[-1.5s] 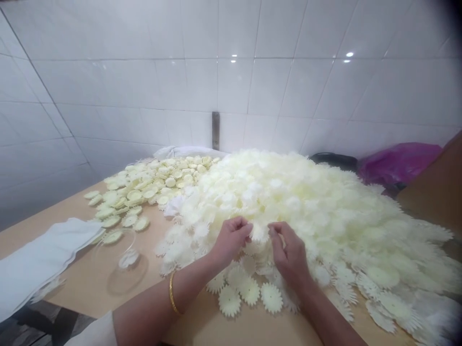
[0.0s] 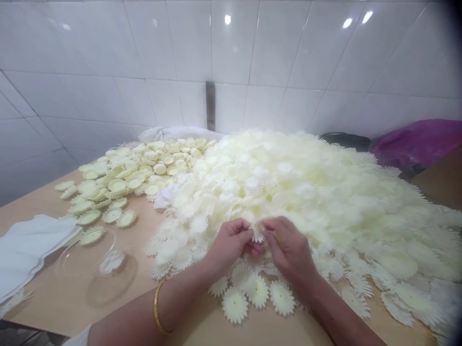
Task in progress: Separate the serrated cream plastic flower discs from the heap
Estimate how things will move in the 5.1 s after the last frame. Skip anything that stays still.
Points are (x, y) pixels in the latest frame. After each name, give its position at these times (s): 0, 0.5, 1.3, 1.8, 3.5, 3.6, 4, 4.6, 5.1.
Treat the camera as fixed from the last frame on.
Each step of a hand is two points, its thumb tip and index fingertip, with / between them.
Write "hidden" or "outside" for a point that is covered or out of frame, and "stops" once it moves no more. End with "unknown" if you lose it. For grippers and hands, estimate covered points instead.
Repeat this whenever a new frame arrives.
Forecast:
small stack of serrated cream flower discs: (257, 235) (257, 234) (259, 236) (257, 234) (255, 231) (255, 230) (254, 224) (251, 225) (251, 230)
left hand: (259, 230)/(255, 236) (258, 227)/(254, 235) (263, 236)/(252, 241) (262, 235)/(257, 247) (253, 225)/(250, 237) (253, 224)/(249, 237) (256, 227)/(252, 238) (253, 228)/(250, 233) (254, 230)/(253, 237)
right hand: (268, 231)/(261, 227) (269, 234)/(263, 224) (272, 237)/(259, 234) (268, 237)/(258, 241) unknown

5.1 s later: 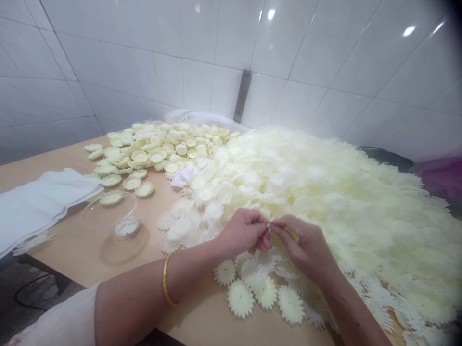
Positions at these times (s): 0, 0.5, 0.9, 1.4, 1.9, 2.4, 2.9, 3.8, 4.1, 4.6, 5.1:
small stack of serrated cream flower discs: (269, 226) (270, 229) (271, 227) (273, 225) (276, 217) (274, 214) (270, 217) (273, 219) (273, 219) (277, 223) (271, 214)
left hand: (271, 227)/(270, 233) (272, 228)/(272, 235) (276, 228)/(273, 233) (273, 227)/(270, 231) (264, 225)/(265, 229) (265, 216)/(265, 224) (266, 221)/(267, 228) (268, 221)/(268, 228) (275, 219)/(271, 229) (264, 224)/(263, 230) (264, 215)/(263, 225)
right hand: (277, 226)/(269, 230) (279, 228)/(272, 235) (280, 227)/(274, 232) (279, 224)/(275, 231) (293, 215)/(291, 222) (299, 216)/(297, 217) (281, 224)/(274, 226) (284, 223)/(279, 228) (281, 226)/(273, 228) (302, 219)/(297, 223) (309, 210)/(307, 217)

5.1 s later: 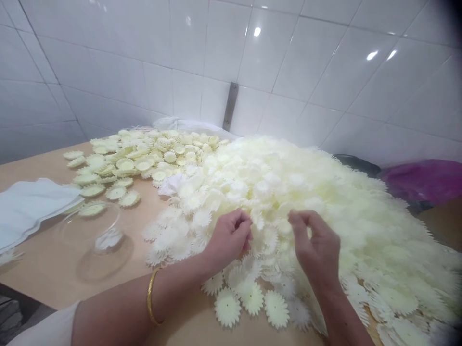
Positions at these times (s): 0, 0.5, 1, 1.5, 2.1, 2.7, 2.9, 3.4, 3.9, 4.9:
small stack of serrated cream flower discs: (258, 221) (260, 226) (262, 229) (264, 223) (263, 225) (265, 230) (255, 224) (256, 230) (257, 234) (258, 239)
left hand: (251, 223)/(250, 232) (259, 232)/(260, 240) (257, 233)/(260, 239) (256, 229)/(255, 238) (264, 227)/(259, 239) (265, 230)/(258, 243) (258, 226)/(251, 239) (256, 230)/(251, 223) (261, 224)/(253, 234) (271, 237)/(261, 244)
right hand: (291, 216)/(290, 223) (265, 229)/(263, 236) (268, 230)/(267, 237) (280, 222)/(278, 229) (273, 224)/(273, 234) (278, 219)/(280, 237) (320, 212)/(307, 226) (277, 226)/(271, 223) (275, 224)/(268, 215) (266, 225)/(272, 240)

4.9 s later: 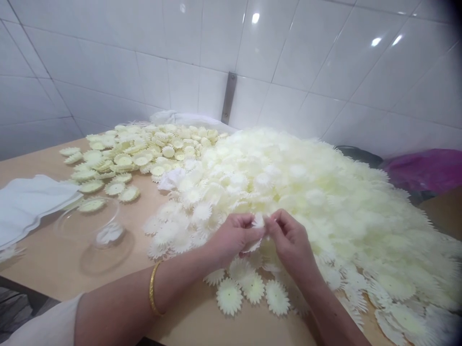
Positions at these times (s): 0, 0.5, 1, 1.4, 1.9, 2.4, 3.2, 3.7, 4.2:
small stack of serrated cream flower discs: (257, 231) (257, 228) (263, 227) (263, 234) (253, 219) (251, 221) (251, 221) (262, 222) (265, 223)
left hand: (270, 228)/(261, 235) (263, 215)/(256, 235) (267, 223)/(258, 232) (273, 231)/(268, 228) (256, 211)/(251, 226) (258, 211)/(250, 225) (255, 206)/(255, 204) (262, 217)/(253, 232) (267, 220)/(260, 232)
right hand: (265, 217)/(272, 231) (262, 222)/(266, 231) (269, 214)/(278, 233) (269, 213)/(283, 237) (287, 207)/(299, 231) (275, 214)/(273, 210) (264, 221)/(260, 226) (270, 215)/(268, 221) (268, 217)/(277, 233)

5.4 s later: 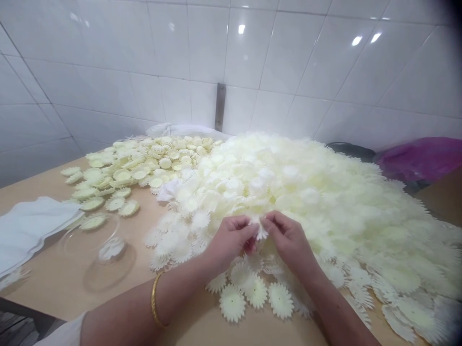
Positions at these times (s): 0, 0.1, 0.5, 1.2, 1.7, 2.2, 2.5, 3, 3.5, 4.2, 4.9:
left hand: (260, 223)/(256, 237) (258, 222)/(254, 238) (255, 214)/(258, 235) (260, 223)/(263, 235) (259, 224)/(258, 234) (257, 218)/(256, 231) (258, 223)/(251, 230) (256, 233)/(256, 233) (255, 220)/(251, 226) (259, 223)/(256, 235) (261, 223)/(250, 235)
right hand: (265, 218)/(266, 227) (267, 220)/(264, 221) (264, 230)/(256, 236) (266, 233)/(258, 240) (264, 231)/(258, 238) (263, 228)/(258, 233) (263, 229)/(257, 227) (266, 223)/(265, 234) (263, 223)/(262, 220) (269, 226)/(259, 226) (263, 230)/(253, 229)

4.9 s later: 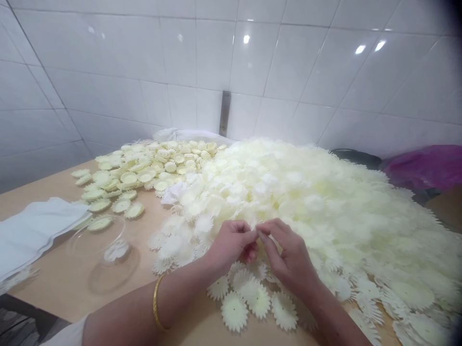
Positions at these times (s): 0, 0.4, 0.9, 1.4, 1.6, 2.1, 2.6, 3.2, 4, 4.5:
small stack of serrated cream flower discs: (257, 232) (265, 227) (263, 228) (264, 233) (264, 233) (259, 233) (260, 232) (262, 229) (262, 235) (262, 235)
left hand: (265, 229)/(253, 240) (263, 230)/(259, 242) (269, 231)/(265, 225) (266, 233)/(261, 242) (264, 231)/(260, 240) (261, 230)/(263, 239) (262, 229)/(265, 239) (266, 229)/(265, 237) (263, 237)/(263, 248) (262, 237)/(262, 247)
right hand: (267, 236)/(257, 234) (276, 222)/(274, 221) (274, 230)/(264, 230) (271, 229)/(267, 234) (275, 229)/(270, 224) (267, 234)/(258, 237) (267, 233)/(260, 235) (269, 230)/(259, 230) (266, 231)/(265, 241) (265, 235)/(266, 245)

